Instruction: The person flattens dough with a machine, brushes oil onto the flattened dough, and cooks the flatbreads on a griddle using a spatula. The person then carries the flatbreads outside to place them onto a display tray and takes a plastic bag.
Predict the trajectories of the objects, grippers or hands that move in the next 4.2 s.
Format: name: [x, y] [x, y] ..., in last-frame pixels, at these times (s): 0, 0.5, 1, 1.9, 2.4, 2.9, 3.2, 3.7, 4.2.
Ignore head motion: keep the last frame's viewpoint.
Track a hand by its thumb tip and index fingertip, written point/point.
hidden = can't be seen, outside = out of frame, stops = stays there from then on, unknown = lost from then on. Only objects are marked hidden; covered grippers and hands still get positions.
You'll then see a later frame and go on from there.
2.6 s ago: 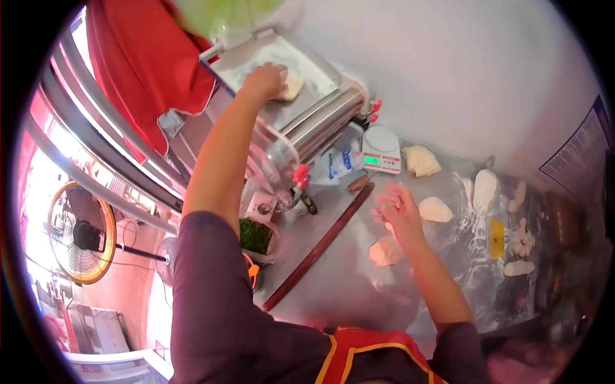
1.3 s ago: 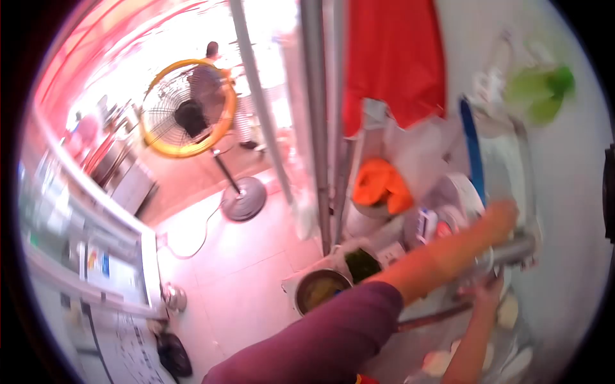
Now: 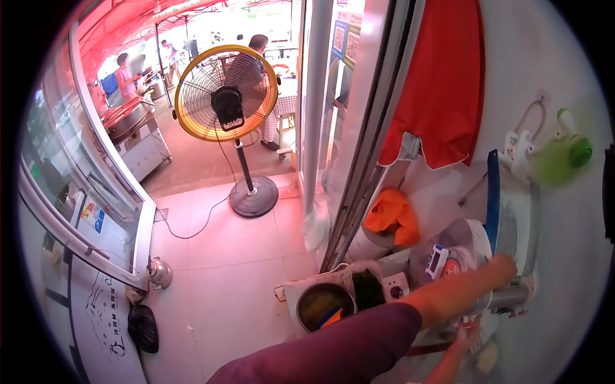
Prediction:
pale dough piece: hidden [470, 327] [475, 343] [472, 357] outside outside outside outside outside
pale dough piece: outside outside outside outside outside outside outside outside [532, 285]
left hand: [497, 283]/[502, 278] [497, 283]/[502, 277] [523, 311]/[521, 304] [472, 318]/[483, 325] [448, 360]/[455, 363] outside outside outside [539, 272]/[538, 254]
right hand: [472, 322]/[479, 312] [477, 328]/[476, 323] [480, 346]/[480, 339] [474, 374]/[476, 366] outside outside outside outside [524, 364]/[525, 353]

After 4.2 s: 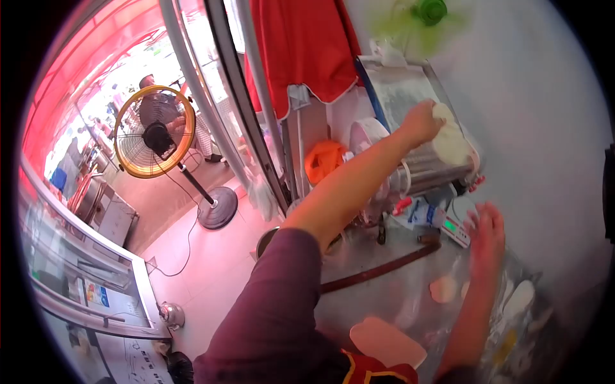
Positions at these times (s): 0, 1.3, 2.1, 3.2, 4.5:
pale dough piece: [450, 139] [419, 150] [418, 155] [424, 214] [442, 241]
left hand: [445, 123]/[437, 111] [419, 149]/[415, 146] [414, 148]/[420, 148] [424, 138]/[418, 135] [421, 196]/[435, 194]
right hand: [491, 214]/[487, 205] [431, 193]/[421, 189] [429, 195]/[424, 191] [445, 227]/[442, 220] [461, 270]/[455, 261]

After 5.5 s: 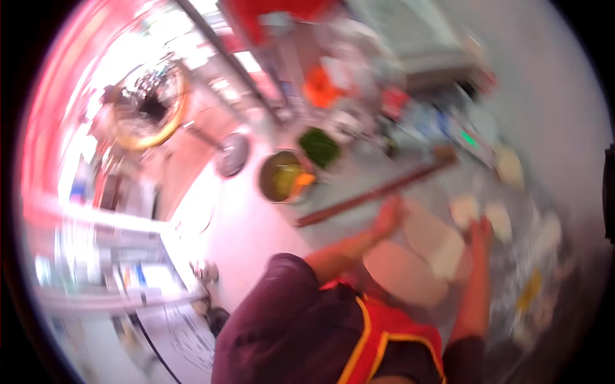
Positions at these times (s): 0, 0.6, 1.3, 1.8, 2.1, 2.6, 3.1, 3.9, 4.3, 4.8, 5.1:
pale dough piece: [464, 210] [476, 196] [409, 20] [423, 40] [427, 55] [431, 79] [434, 102] [437, 111] [443, 117] [441, 123] [445, 125]
left hand: [406, 212]/[401, 200] [450, 194]/[447, 178] [399, 25]/[394, 18] [410, 44]/[412, 34] [415, 51]/[415, 46] [419, 52]/[420, 48] [418, 53]/[418, 48] [410, 51]/[413, 47] [412, 54]/[412, 49] [418, 37]/[416, 40] [440, 28]/[437, 28]
right hand: [472, 221]/[475, 225] [481, 189]/[492, 179] [504, 206]/[513, 199] [455, 113]/[457, 108] [456, 86]/[439, 85] [436, 86]/[428, 86] [429, 94]/[441, 89] [442, 113]/[435, 112] [454, 133]/[451, 129] [461, 146]/[460, 140] [471, 152]/[468, 147]

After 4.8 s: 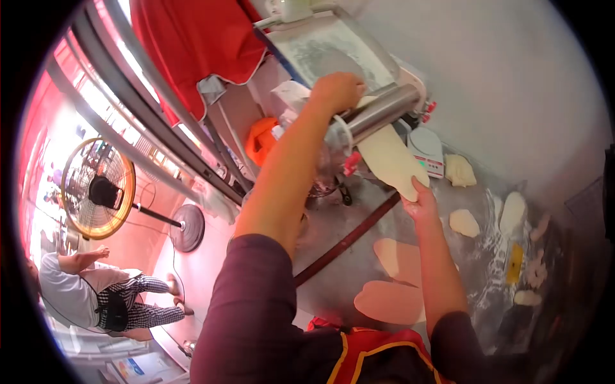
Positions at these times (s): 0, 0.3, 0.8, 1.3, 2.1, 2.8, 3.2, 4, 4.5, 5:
pale dough piece: [392, 161] [393, 160] [397, 168] [421, 210] [419, 219] stops
pale dough piece: [464, 223] [464, 223] [464, 223] [464, 223] [480, 210] [354, 77] [364, 86] hidden hidden [382, 151]
left hand: [362, 88]/[359, 90] [390, 82]/[385, 81] [373, 147]/[386, 147] [406, 185]/[416, 184] [439, 228]/[436, 225] [344, 63]/[332, 46] [351, 91]/[351, 86] [348, 99]/[348, 94] [352, 96]/[351, 89] [348, 102]/[347, 96]
right hand: [415, 176]/[412, 170] [426, 180]/[422, 175] [442, 192]/[435, 186] [460, 224]/[456, 219] [483, 212]/[487, 210] [453, 176]/[455, 166] [427, 176]/[432, 163] [384, 124]/[373, 123] [385, 130]/[385, 122] [378, 145]/[383, 137]

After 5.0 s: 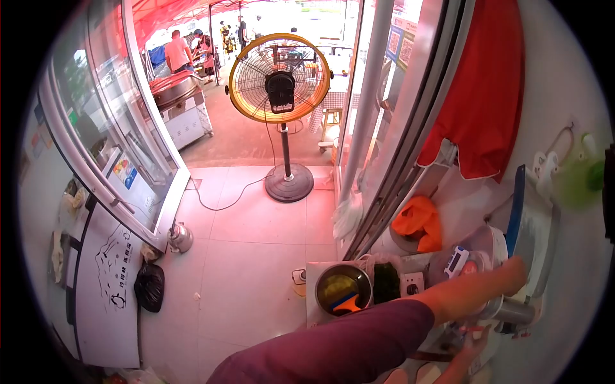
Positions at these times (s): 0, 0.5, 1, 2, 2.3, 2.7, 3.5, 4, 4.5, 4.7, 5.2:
pale dough piece: [478, 331] [483, 334] [479, 340] [481, 352] [475, 362] outside outside outside stops
left hand: [507, 291]/[510, 285] [511, 293]/[511, 285] [512, 293]/[512, 285] [464, 332]/[472, 326] [481, 321]/[490, 335] outside outside outside [418, 289]/[415, 284] [419, 294]/[417, 288] [322, 274]/[316, 266]
right hand: [480, 325]/[486, 322] [482, 339]/[480, 333] [476, 352]/[475, 346] outside/[479, 377] outside outside outside outside outside outside [355, 338]/[379, 322]

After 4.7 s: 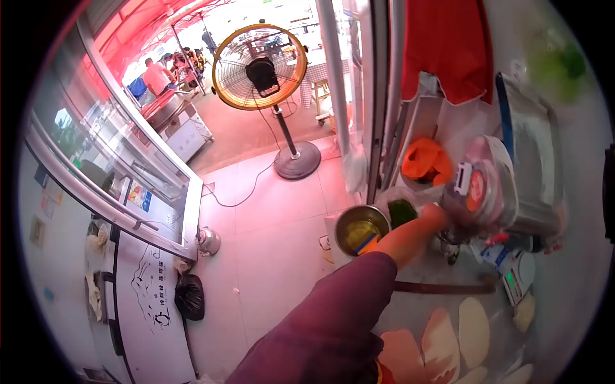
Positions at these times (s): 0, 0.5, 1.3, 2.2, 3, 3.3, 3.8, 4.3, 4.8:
metal oil pot: [362, 231] [362, 231] [384, 249] [459, 316] [427, 307] [427, 316] [428, 318] [384, 266] [353, 228]
orange and blue pastry brush: [369, 246] [369, 246] [402, 253] [489, 334] [460, 372] outside [412, 374] [403, 365] [441, 358]
left hand: [438, 223]/[436, 219] [336, 219]/[330, 214] [356, 236]/[352, 234] [451, 311]/[443, 314] [413, 306]/[407, 313] [415, 315]/[407, 322] [414, 319]/[408, 324] [363, 260]/[358, 266] [330, 224]/[327, 229]
right hand: [431, 367]/[446, 364] [382, 274]/[401, 253] [396, 244]/[395, 244] [502, 345]/[500, 341] [474, 375]/[470, 375] outside [422, 383]/[418, 381] [404, 370]/[411, 368] [447, 363]/[444, 362]

